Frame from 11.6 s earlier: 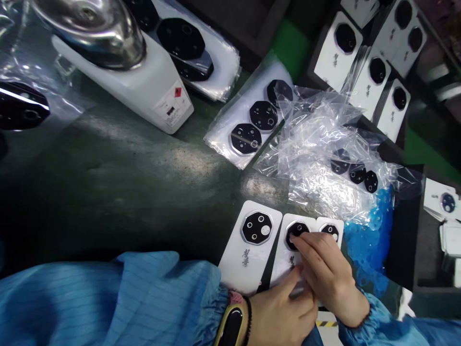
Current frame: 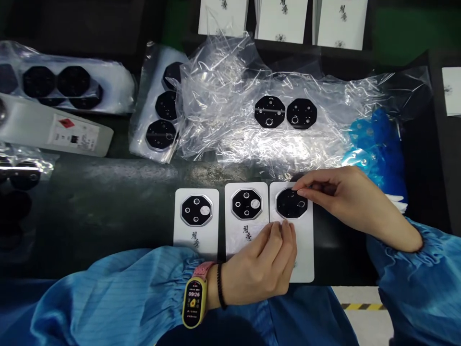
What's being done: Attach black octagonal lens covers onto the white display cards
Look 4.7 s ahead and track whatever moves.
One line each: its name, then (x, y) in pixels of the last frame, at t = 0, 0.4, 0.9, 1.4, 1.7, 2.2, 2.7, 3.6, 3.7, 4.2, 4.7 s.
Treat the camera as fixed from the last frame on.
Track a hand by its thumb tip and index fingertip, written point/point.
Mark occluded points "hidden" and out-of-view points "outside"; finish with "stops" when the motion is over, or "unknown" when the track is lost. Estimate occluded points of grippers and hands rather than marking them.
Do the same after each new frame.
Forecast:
black octagonal lens cover: (291, 203) (292, 204) (291, 203) (291, 203) (291, 204) (291, 204) (291, 205) (291, 210) stops
left hand: (290, 249)/(293, 227) (290, 247)/(293, 226) (287, 245)/(293, 225) (287, 244)/(294, 225) (287, 245)/(293, 225) (290, 245)/(293, 225) (288, 247)/(294, 228) (286, 245)/(290, 230) (287, 243)/(288, 229) (286, 238)/(286, 229) (287, 244)/(291, 228)
right hand: (296, 189)/(290, 195) (298, 188)/(292, 194) (299, 189)/(293, 194) (300, 188)/(295, 194) (301, 187)/(294, 195) (304, 186)/(292, 193) (313, 188)/(292, 193) (308, 189)/(289, 187) (308, 188)/(290, 186) (308, 195)/(289, 190) (307, 194)/(288, 194)

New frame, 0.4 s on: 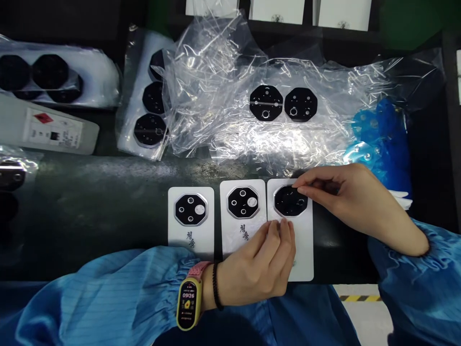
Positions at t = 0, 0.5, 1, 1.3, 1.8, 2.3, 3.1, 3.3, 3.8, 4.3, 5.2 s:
black octagonal lens cover: (290, 201) (290, 200) (289, 201) (290, 201) (290, 201) (290, 202) (290, 209) (290, 211) (292, 213) stops
left hand: (288, 248)/(291, 225) (285, 245)/(292, 224) (285, 245)/(292, 224) (285, 245)/(291, 224) (288, 246)/(292, 224) (286, 247)/(292, 226) (285, 245)/(289, 229) (285, 242)/(287, 228) (284, 237)/(285, 228) (285, 243)/(289, 227) (292, 246)/(293, 223)
right hand: (297, 185)/(290, 191) (297, 186)/(291, 191) (299, 185)/(294, 192) (299, 184)/(292, 192) (303, 183)/(290, 191) (313, 185)/(290, 191) (307, 186)/(287, 184) (307, 185)/(288, 183) (307, 193)/(287, 187) (306, 191)/(286, 191) (325, 216)/(302, 216)

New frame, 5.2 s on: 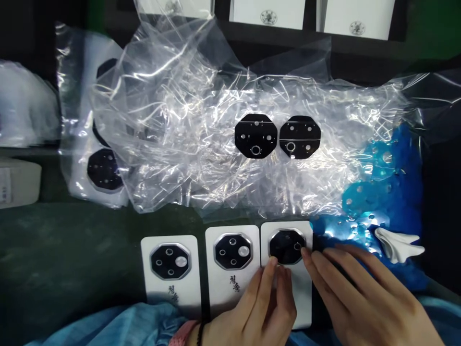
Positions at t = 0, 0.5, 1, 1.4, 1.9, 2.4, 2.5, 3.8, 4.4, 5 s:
black octagonal lens cover: (300, 137) (300, 137) (300, 137) (300, 137) (299, 139) (310, 140) (300, 180) (201, 313) (227, 264) (232, 257)
left hand: (289, 303)/(291, 275) (285, 310)/(287, 278) (282, 326)/(286, 282) (281, 335)/(282, 289) (277, 332)/(284, 294) outside/(286, 316) outside outside outside/(220, 310) (210, 316)/(219, 293)
right hand: (328, 283)/(301, 272) (309, 265)/(276, 238) (285, 264)/(263, 245) (263, 272)/(244, 253) (274, 156)/(298, 127) (285, 172)/(296, 133) (283, 229)/(276, 167) unknown

